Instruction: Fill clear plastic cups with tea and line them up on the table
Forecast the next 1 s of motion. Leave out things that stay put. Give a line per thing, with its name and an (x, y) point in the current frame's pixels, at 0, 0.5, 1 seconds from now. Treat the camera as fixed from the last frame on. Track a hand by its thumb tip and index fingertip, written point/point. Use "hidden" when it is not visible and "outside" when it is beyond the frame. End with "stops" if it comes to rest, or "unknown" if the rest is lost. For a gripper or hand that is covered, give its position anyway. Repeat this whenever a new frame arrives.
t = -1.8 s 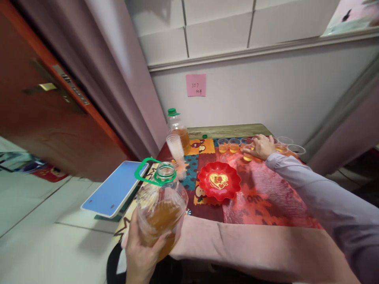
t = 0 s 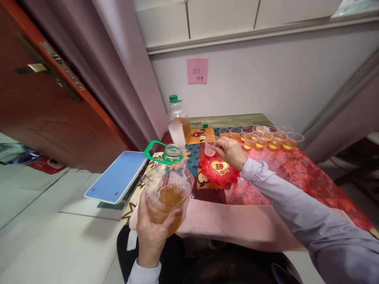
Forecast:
open tea bottle with green handle: (168, 193) (169, 191) (177, 187)
empty clear plastic cup: (210, 146) (221, 162) (223, 160)
left hand: (176, 206)/(146, 188) (177, 203)/(148, 184) (182, 195)/(163, 171)
right hand: (213, 148)/(214, 151) (223, 161)/(223, 155) (189, 200)/(184, 181)

